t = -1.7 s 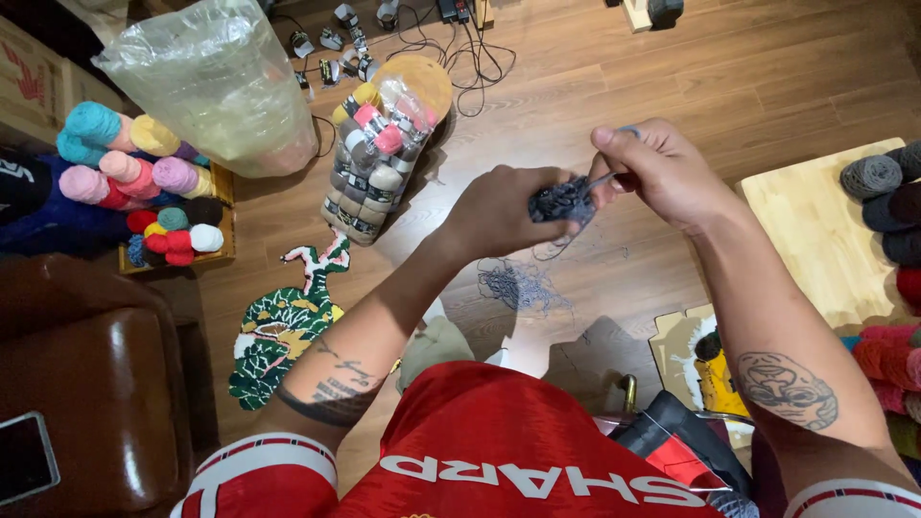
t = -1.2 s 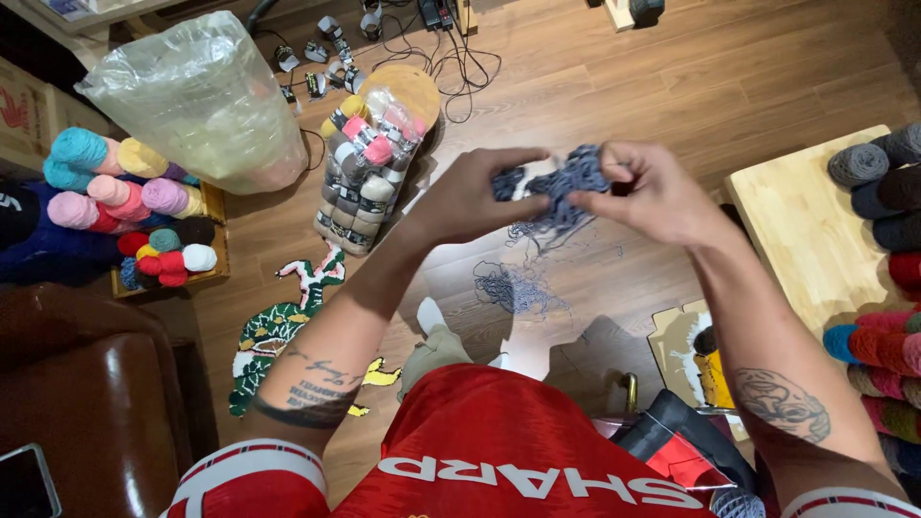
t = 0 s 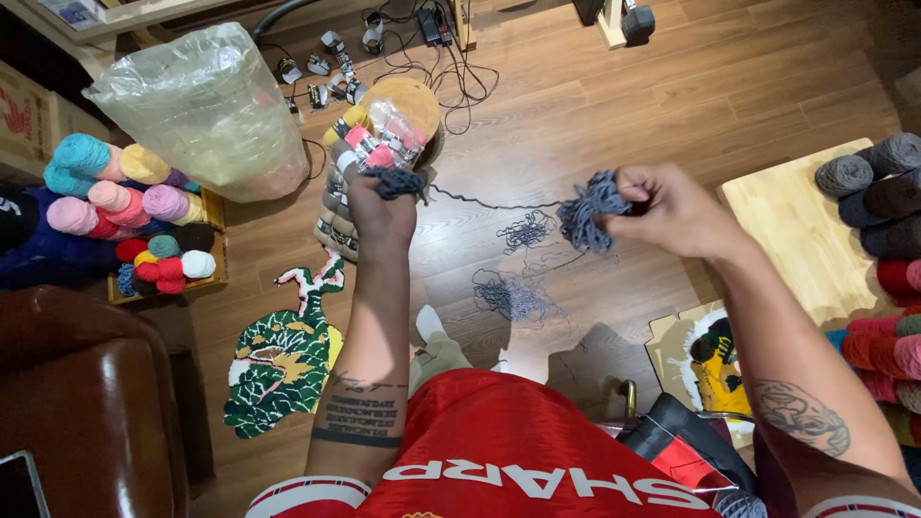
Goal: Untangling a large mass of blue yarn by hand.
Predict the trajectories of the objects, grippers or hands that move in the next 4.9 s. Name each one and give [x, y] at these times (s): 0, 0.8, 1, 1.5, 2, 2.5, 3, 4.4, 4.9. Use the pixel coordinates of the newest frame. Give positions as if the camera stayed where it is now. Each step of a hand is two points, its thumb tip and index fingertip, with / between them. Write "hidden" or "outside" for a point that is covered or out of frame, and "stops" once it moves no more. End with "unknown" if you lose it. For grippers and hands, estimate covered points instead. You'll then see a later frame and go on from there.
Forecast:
tangled bundle of blue-gray yarn: [590, 213] [647, 168] [598, 211] [584, 217] [566, 207] [552, 201] [551, 235] [555, 229] [631, 183]
left hand: [383, 177]/[356, 149] [498, 244]/[479, 275] [403, 129]/[425, 158] [526, 240]/[499, 248] [556, 194]/[535, 186] [560, 214]/[545, 202] [530, 235]/[553, 222] [562, 237]/[557, 217] [475, 207]/[464, 237]
right hand: [604, 224]/[651, 206] [653, 178]/[713, 166] [605, 228]/[644, 211] [592, 232]/[636, 215] [570, 227]/[619, 231] [551, 234]/[599, 238] [556, 260]/[569, 210] [564, 253]/[555, 233] [640, 194]/[639, 195]

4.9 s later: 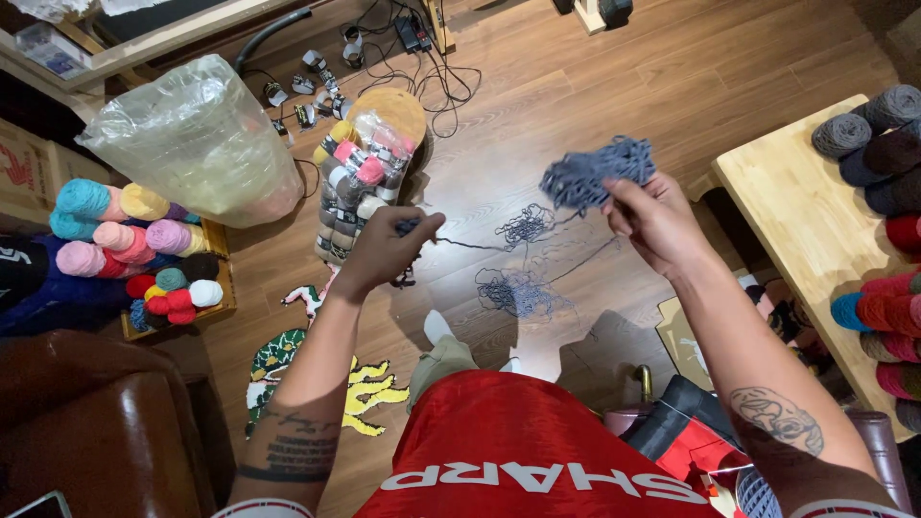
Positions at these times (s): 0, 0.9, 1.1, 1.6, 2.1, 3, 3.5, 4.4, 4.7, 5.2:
tangled bundle of blue-gray yarn: [596, 174] [519, 176] [534, 186] [582, 149] [602, 146] [619, 134] [608, 127] [544, 152] [520, 190] [554, 181]
left hand: [444, 216]/[438, 247] [509, 184]/[509, 175] [531, 194]/[528, 182] [546, 225]/[544, 220] [459, 175]/[468, 189] [517, 255]/[510, 276] [541, 212]/[512, 229] [535, 166]/[525, 173] [541, 181]/[526, 189] [543, 232]/[519, 190]
right hand: [608, 183]/[607, 184] [574, 219]/[573, 143] [533, 222]/[528, 198] [567, 160]/[578, 170] [601, 147]/[603, 155] [619, 140]/[616, 143] [609, 138]/[603, 144] [556, 203]/[583, 124] [541, 223]/[542, 153] [559, 156]/[564, 181]

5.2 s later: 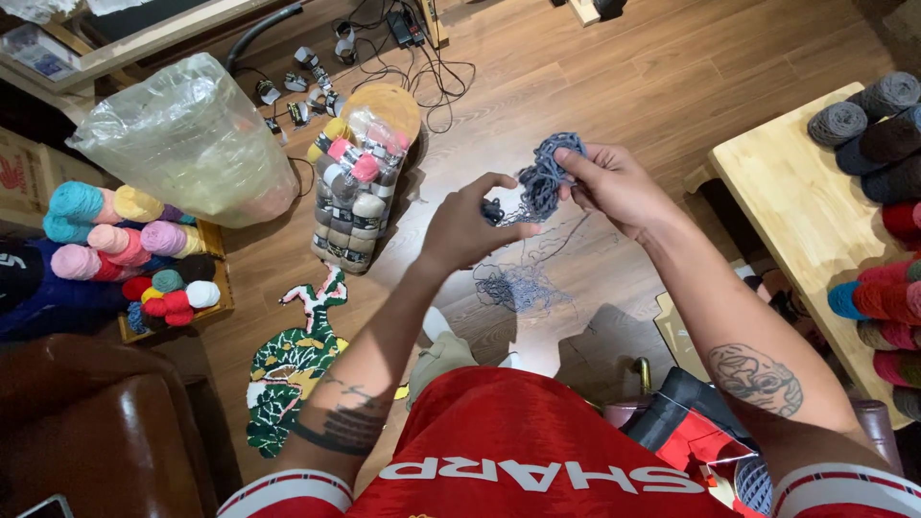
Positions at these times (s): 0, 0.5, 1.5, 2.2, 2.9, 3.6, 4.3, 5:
tangled bundle of blue-gray yarn: [548, 176] [542, 172] [484, 153] [528, 175] [564, 141] [546, 167] [490, 181] [522, 200]
left hand: [538, 227]/[513, 186] [527, 198]/[520, 179] [480, 168]/[482, 159] [502, 204]/[486, 186] [475, 166]/[476, 197] [541, 183]/[534, 184] [477, 197]/[484, 182] [522, 215]/[524, 166]
right hand: [554, 151]/[558, 175] [567, 146]/[567, 162] [596, 257]/[585, 246] [540, 171]/[533, 166] [592, 134]/[588, 147] [576, 160]/[563, 174] [643, 166]/[632, 167] [522, 215]/[518, 211]

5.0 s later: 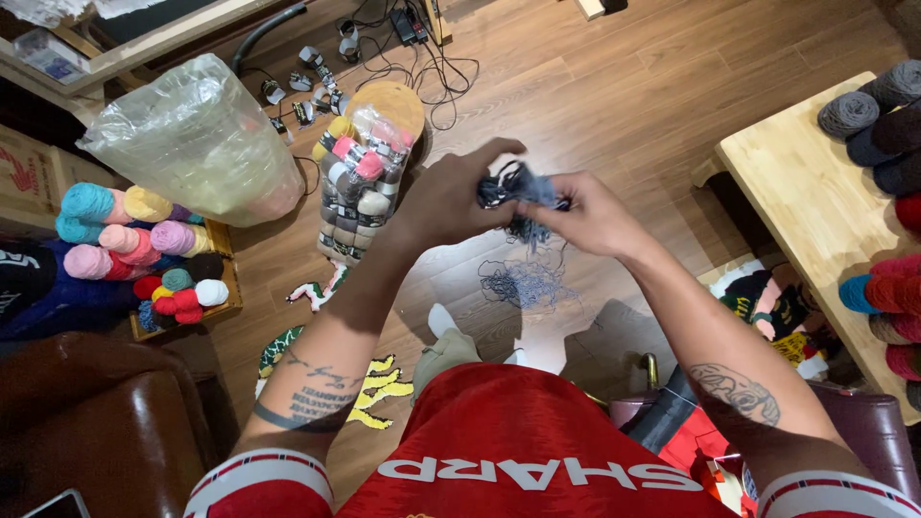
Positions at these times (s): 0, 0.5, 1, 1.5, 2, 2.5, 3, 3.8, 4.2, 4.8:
tangled bundle of blue-gray yarn: [518, 196] [527, 175] [476, 191] [424, 169] [486, 189] [504, 202] [509, 183] [481, 194] [502, 227] [492, 187]
left hand: [518, 211]/[520, 162] [520, 210]/[507, 191] [462, 195]/[469, 180] [417, 179]/[404, 179] [472, 195]/[482, 174] [495, 204]/[499, 166] [501, 210]/[498, 188] [470, 190]/[502, 172] [489, 220]/[525, 209] [484, 195]/[493, 178]
right hand: [519, 211]/[514, 208] [536, 198]/[546, 193] [664, 139]/[667, 153] [744, 137]/[746, 151] [525, 232]/[531, 219] [515, 210]/[516, 217] [509, 209]/[517, 194] [557, 234]/[540, 206] [517, 249]/[518, 244] [524, 214]/[521, 165]

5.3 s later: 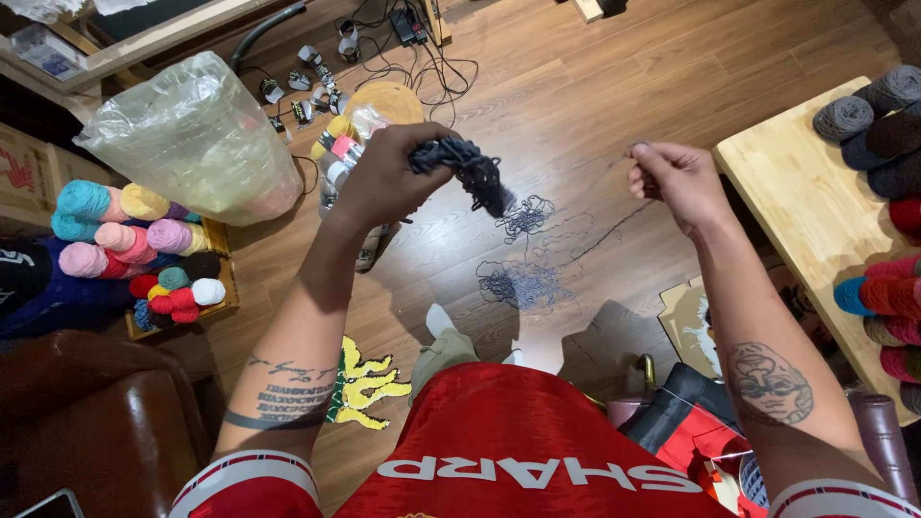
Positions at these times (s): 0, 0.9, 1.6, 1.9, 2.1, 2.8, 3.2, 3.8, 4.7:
tangled bundle of blue-gray yarn: [463, 168] [453, 172] [485, 201] [492, 176] [493, 176] [465, 165] [478, 163] [448, 150] [488, 192]
left hand: [451, 170]/[465, 148] [454, 138]/[479, 142] [479, 171]/[507, 166] [497, 219]/[480, 171] [494, 201]/[487, 179] [448, 167]/[459, 178] [466, 157]/[478, 167] [446, 155]/[454, 161] [482, 198]/[494, 186]
right hand: [631, 153]/[625, 154] [598, 194]/[589, 207] [502, 212]/[502, 207] [499, 194]/[505, 197] [495, 198]/[499, 191] [608, 210]/[603, 207] [515, 254]/[503, 243] [618, 203]/[617, 219] [520, 217]/[509, 153]

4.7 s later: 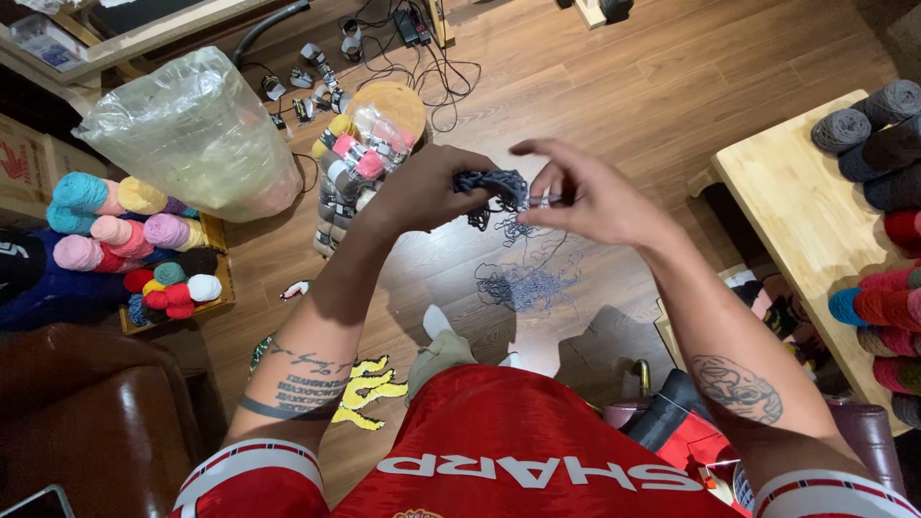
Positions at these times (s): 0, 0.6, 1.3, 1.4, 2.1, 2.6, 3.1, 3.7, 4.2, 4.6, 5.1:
tangled bundle of blue-gray yarn: [492, 193] [537, 186] [517, 203] [511, 204] [505, 194] [460, 168] [480, 174] [480, 180] [482, 187] [474, 178] [444, 161]
left hand: [486, 198]/[498, 187] [484, 186]/[485, 180] [490, 193]/[477, 238] [495, 192]/[484, 218] [487, 200]/[505, 178] [450, 152]/[474, 137] [469, 156]/[497, 146] [475, 168]/[481, 174] [482, 164]/[485, 180] [468, 156]/[470, 170] [453, 147]/[452, 162]
right hand: [524, 218]/[514, 154] [531, 195]/[544, 211] [524, 198]/[527, 200] [523, 199]/[526, 199] [536, 192]/[535, 207] [608, 205]/[613, 217] [559, 212]/[549, 219] [636, 137]/[628, 159] [567, 151]/[572, 139] [562, 172]/[552, 166] [632, 137]/[625, 137]

